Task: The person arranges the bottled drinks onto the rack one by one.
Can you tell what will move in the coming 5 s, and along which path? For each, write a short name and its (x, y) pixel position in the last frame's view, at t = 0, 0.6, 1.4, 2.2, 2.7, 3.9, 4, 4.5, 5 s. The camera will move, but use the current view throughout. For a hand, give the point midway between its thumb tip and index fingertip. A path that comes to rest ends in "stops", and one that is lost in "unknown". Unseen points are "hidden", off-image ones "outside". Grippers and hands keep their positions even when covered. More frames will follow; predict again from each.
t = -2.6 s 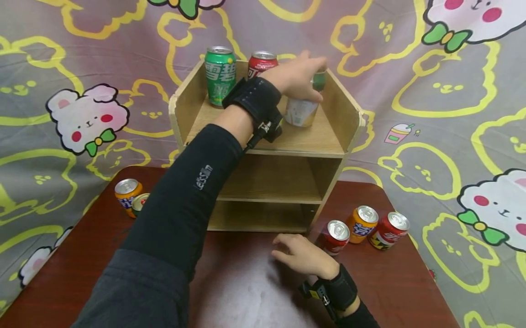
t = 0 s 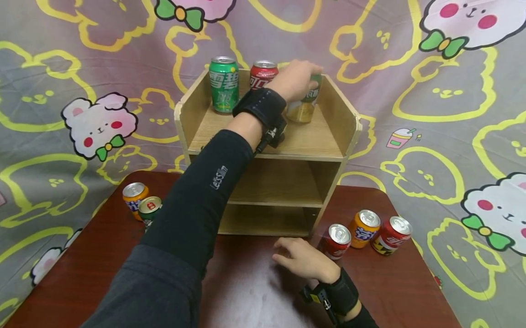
left hand: (322, 75) (323, 74) (277, 87) (237, 174) (241, 233) (237, 243) stops
right hand: (271, 254) (272, 253) (270, 256) (271, 254) (276, 253) (327, 240) (331, 237) (334, 232) (331, 235)

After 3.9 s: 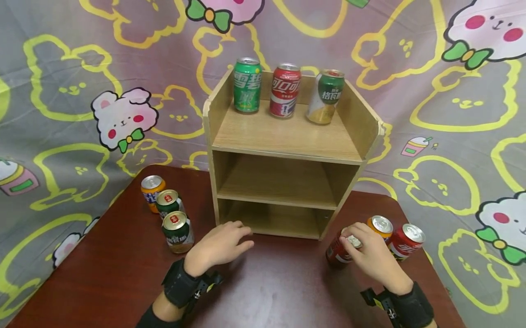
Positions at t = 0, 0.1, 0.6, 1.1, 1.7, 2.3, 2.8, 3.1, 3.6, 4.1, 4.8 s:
red Coca-Cola can: (342, 250) (342, 250) (344, 247) (344, 247) (343, 247) (349, 244) (348, 216) (342, 193) (323, 165) (299, 135) (284, 120)
right hand: (342, 242) (346, 240) (347, 235) (344, 238) (343, 241) (346, 237) (343, 207) (336, 183) (316, 149) (292, 123) (277, 101)

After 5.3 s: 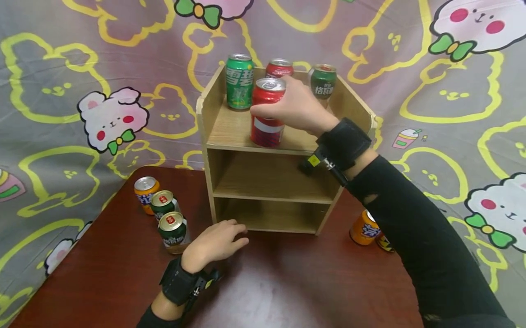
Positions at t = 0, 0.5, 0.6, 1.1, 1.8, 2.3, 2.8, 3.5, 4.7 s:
red Coca-Cola can: (268, 112) (255, 107) (253, 106) (244, 102) (241, 101) (239, 100) (236, 98) stops
left hand: (247, 238) (247, 237) (247, 237) (245, 235) (244, 234) (242, 233) (243, 234) (240, 231) (239, 231)
right hand: (260, 95) (247, 94) (245, 93) (234, 87) (231, 78) (230, 76) (230, 76) (226, 74) (225, 74)

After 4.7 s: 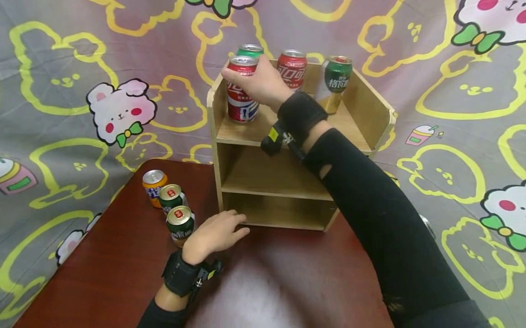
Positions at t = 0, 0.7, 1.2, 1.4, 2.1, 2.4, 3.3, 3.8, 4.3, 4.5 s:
green and gold kvass can: (182, 226) (182, 226) (182, 226) (182, 226) (182, 226) (182, 226) (202, 219) (197, 223) (200, 222) (201, 222)
left hand: (247, 228) (236, 218) (228, 216) (227, 215) (215, 208) (207, 208) (190, 217) (189, 219) (194, 218) (196, 216)
right hand: (236, 66) (279, 119) (297, 150) (297, 169) (297, 222) (293, 228) (293, 229) (291, 230) stops

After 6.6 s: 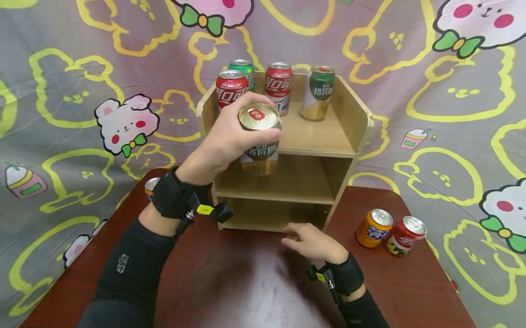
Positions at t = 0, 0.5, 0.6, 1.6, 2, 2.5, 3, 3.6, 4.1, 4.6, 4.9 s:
green and gold kvass can: (260, 138) (266, 118) (266, 117) (274, 114) (275, 111) (279, 109) (280, 107) stops
left hand: (276, 118) (280, 93) (280, 92) (288, 88) (289, 87) (293, 86) (294, 84) (292, 79) (282, 78) (272, 93) (263, 126)

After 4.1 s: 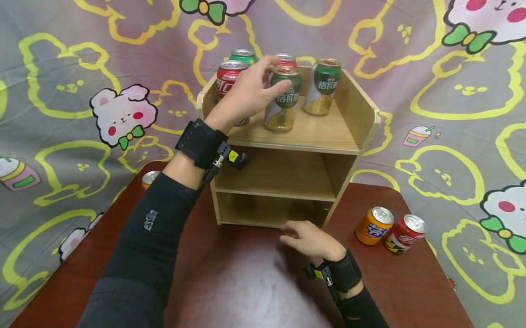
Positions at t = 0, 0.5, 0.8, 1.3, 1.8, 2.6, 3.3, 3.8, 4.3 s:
left hand: (287, 70) (276, 86) (266, 121) (246, 184) (234, 204) (177, 186) (180, 188) (178, 191) (180, 194)

